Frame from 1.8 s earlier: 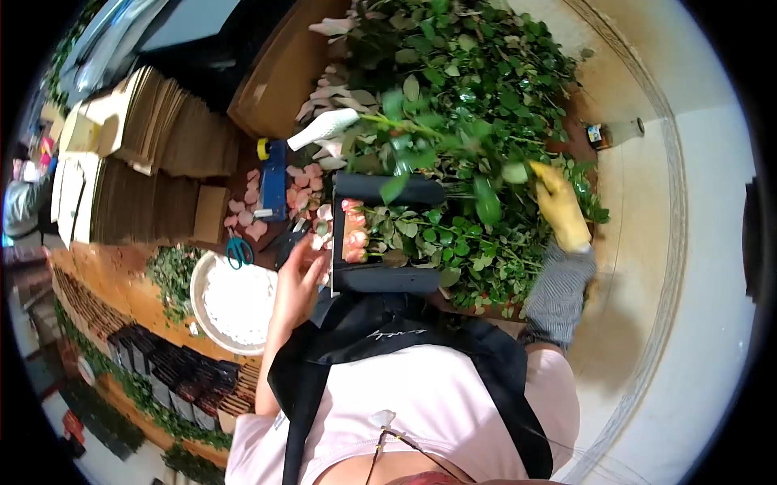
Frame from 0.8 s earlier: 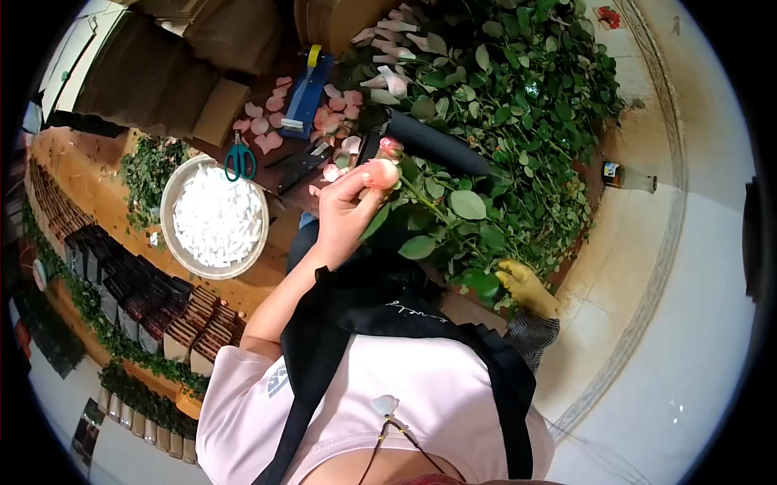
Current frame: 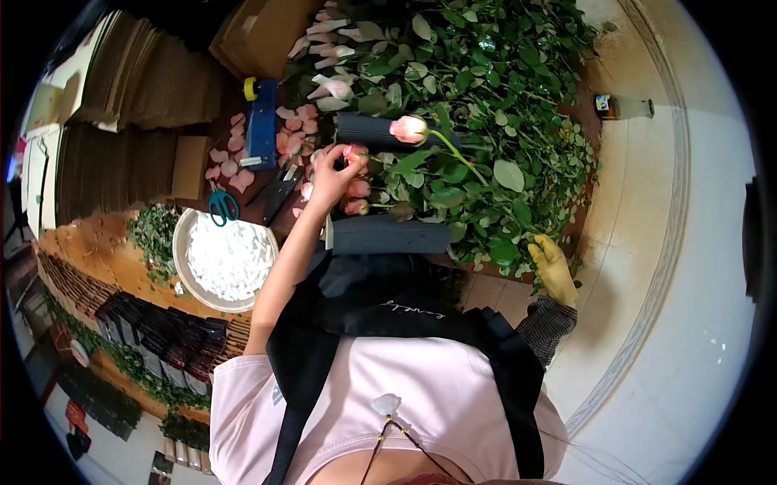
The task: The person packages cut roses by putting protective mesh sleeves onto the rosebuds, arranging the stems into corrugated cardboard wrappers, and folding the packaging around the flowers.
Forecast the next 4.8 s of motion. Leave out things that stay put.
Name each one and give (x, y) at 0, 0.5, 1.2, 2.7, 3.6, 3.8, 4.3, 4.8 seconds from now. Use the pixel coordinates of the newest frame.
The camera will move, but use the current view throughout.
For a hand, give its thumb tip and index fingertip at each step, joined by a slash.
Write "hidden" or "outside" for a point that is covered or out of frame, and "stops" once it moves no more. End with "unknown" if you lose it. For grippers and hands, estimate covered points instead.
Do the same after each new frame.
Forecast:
pink rose with leafy stem: (471, 169) (429, 173) (419, 167) (418, 176) hidden hidden hidden hidden
left hand: (363, 163)/(348, 150) (364, 181)/(357, 158) (355, 186)/(344, 167) (339, 187)/(340, 179) (362, 206)/(358, 197) (362, 207)/(359, 201) (363, 167)/(349, 150) (363, 171)/(349, 155)
right hand: (531, 248)/(530, 239) (510, 226)/(508, 213) (484, 208)/(490, 192) (368, 211)/(375, 192) (377, 169)/(380, 157) (376, 170)/(378, 159) (381, 180)/(379, 164) (373, 167)/(368, 153)

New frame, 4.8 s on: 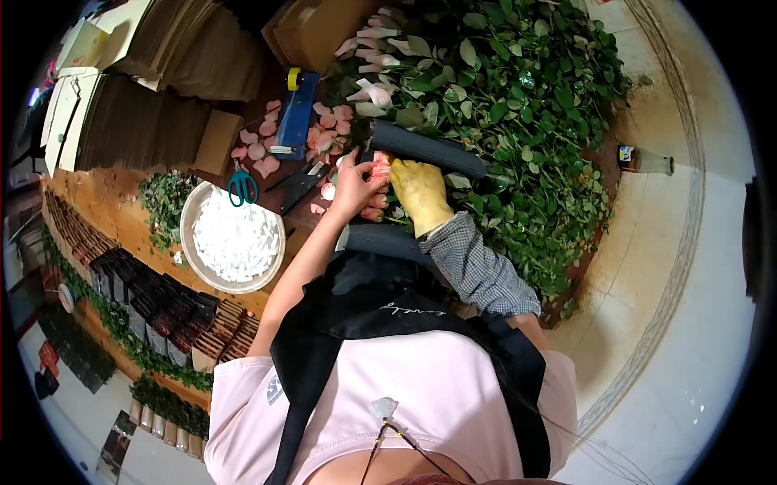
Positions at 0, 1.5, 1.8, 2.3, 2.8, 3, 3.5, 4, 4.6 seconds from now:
black corrugated wrapper: (410, 196) (449, 185) (435, 210) (405, 182) (411, 190) stops
small brown cardboard piece: (217, 142) (217, 142) (217, 142) (217, 142) (204, 133) (189, 169) (392, 190) (394, 193) (401, 182)
left hand: (387, 180)/(376, 163) (388, 203)/(381, 197) (384, 217)/(379, 202) (217, 160)/(208, 149) (220, 152)/(183, 140) (193, 171)/(186, 173) (389, 182)/(375, 185) (394, 188)/(383, 192) (390, 208)/(381, 204)
right hand: (398, 179)/(395, 164) (513, 170)/(518, 146) (512, 195)/(483, 173) (400, 214)/(399, 172) (399, 214)/(401, 171) (400, 214)/(401, 171) (409, 209)/(407, 186) (385, 219)/(393, 170) (387, 204)/(391, 170)

